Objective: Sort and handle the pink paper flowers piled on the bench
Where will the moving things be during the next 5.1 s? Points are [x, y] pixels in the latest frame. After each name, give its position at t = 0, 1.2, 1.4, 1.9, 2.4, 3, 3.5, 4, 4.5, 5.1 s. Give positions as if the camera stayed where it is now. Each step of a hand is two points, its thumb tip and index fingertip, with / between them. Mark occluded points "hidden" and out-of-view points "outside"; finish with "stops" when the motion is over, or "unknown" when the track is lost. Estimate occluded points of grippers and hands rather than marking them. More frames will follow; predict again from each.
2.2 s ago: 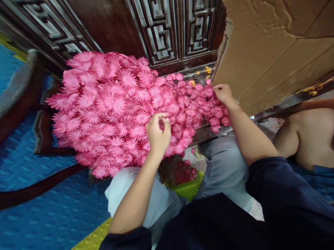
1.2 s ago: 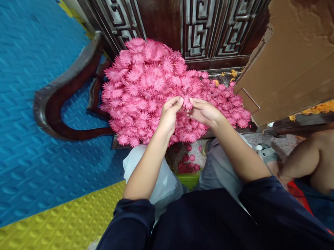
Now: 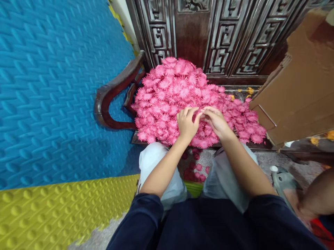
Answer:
pink paper flower: [198, 113] [203, 110] [203, 109] [202, 109] [203, 109] [201, 109] [203, 109] [215, 100] hidden hidden
left hand: [202, 113]/[199, 109] [203, 110]/[202, 112] [202, 109]/[202, 111] [200, 106]/[200, 110] [200, 109]/[200, 109] [196, 108]/[197, 109] [196, 105]/[196, 107] [194, 106]/[194, 107] [200, 113]/[201, 112] [204, 114]/[205, 115]
right hand: [202, 111]/[204, 111] [204, 112]/[205, 112] [204, 111]/[204, 111] [206, 109]/[206, 109] [207, 107]/[207, 107] [204, 107]/[204, 108] [206, 105]/[205, 106] [223, 97]/[219, 100] [249, 121]/[247, 122] [238, 112]/[238, 109]

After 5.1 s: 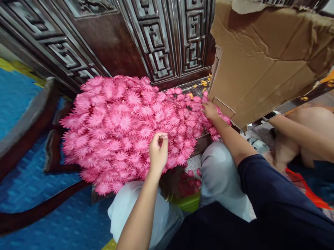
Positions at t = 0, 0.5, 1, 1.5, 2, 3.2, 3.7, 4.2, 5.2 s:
pink paper flower: hidden [205, 96] [197, 84] [128, 66] [86, 67] hidden hidden hidden hidden
stack of pink paper flowers: hidden hidden hidden hidden hidden hidden [209, 113] [201, 112] [166, 108]
left hand: [166, 137]/[167, 136] [168, 138]/[170, 137] [170, 140]/[171, 138] [167, 143]/[170, 140] [164, 146]/[166, 142] [170, 148]/[173, 146] [173, 147]/[176, 145] [173, 147]/[176, 144] [155, 124]/[152, 111]
right hand: [202, 110]/[202, 106] [207, 98]/[204, 97] [199, 83]/[201, 81] [122, 71]/[112, 66] [96, 71]/[85, 66] [189, 93]/[189, 92] [210, 116]/[208, 114] unknown

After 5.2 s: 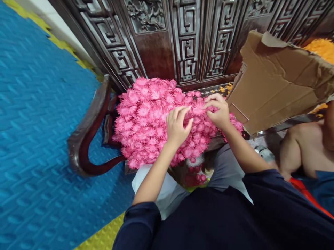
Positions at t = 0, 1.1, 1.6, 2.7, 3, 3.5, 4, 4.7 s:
stack of pink paper flowers: [198, 109] [176, 106] [193, 113] [188, 125] [190, 122] [192, 128] stops
left hand: [191, 119]/[191, 110] [151, 104]/[146, 94] [193, 116]/[191, 115] [187, 129]/[188, 127] [188, 129]/[190, 126] [193, 127]/[190, 126] [193, 127]/[189, 123] [196, 130]/[191, 127]
right hand: [208, 110]/[203, 111] [183, 106]/[177, 107] [193, 112]/[190, 112] [192, 130]/[191, 124] [194, 129]/[192, 126] [193, 129]/[193, 127] [192, 127]/[193, 127] [193, 130]/[193, 130]

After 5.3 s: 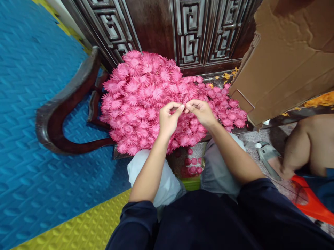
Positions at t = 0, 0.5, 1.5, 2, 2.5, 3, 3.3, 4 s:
stack of pink paper flowers: [185, 106] [186, 105] [181, 106] [182, 106] [193, 98] [188, 104] [191, 109] [185, 108]
single pink paper flower: hidden hidden hidden [174, 104] [140, 97] hidden hidden hidden
left hand: [186, 105]/[183, 109] [184, 105]/[183, 108] [178, 101]/[177, 108] [171, 97]/[173, 106] [138, 99]/[143, 102] [156, 92]/[155, 98] [175, 102]/[174, 104] [182, 100]/[183, 108]
right hand: [187, 105]/[185, 109] [189, 105]/[189, 109] [183, 106]/[186, 109] [185, 104]/[188, 109] [198, 96]/[198, 104] [191, 103]/[194, 107] [194, 103]/[196, 110] [185, 109]/[186, 111]

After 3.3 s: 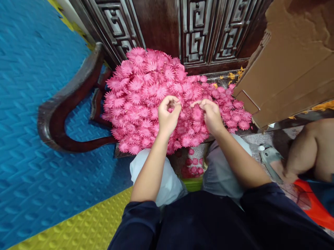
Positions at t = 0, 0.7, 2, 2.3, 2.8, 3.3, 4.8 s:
stack of pink paper flowers: [196, 110] [190, 108] [202, 114] [205, 114] [202, 110] [191, 110] [193, 111]
left hand: [180, 102]/[179, 104] [187, 100]/[188, 109] [162, 79]/[155, 77] [171, 94]/[163, 85] [200, 115]/[201, 113] [188, 111]/[190, 108] [194, 108]/[191, 110]
right hand: [200, 103]/[201, 111] [190, 109]/[191, 112] [197, 100]/[197, 106] [200, 99]/[198, 106] [206, 93]/[196, 100] [190, 109]/[192, 107] [194, 112]/[194, 113]

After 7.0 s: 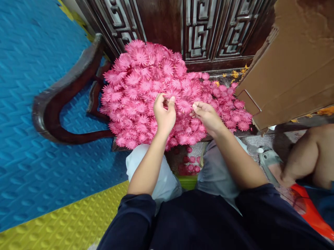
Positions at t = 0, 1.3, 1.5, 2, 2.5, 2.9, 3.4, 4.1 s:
stack of pink paper flowers: [186, 107] [193, 106] [193, 106] [192, 107] [189, 109] [187, 106] [193, 103] [194, 106]
left hand: [175, 93]/[171, 101] [190, 105]/[190, 106] [191, 106]/[191, 106] [190, 105]/[190, 110] [186, 102]/[185, 108] [174, 95]/[174, 103] [192, 104]/[189, 102] [180, 99]/[179, 103]
right hand: [190, 105]/[193, 110] [194, 108]/[193, 106] [194, 108]/[193, 106] [193, 108]/[192, 107] [196, 105]/[196, 107] [194, 104]/[194, 107] [195, 102]/[196, 104] [197, 104]/[200, 106]

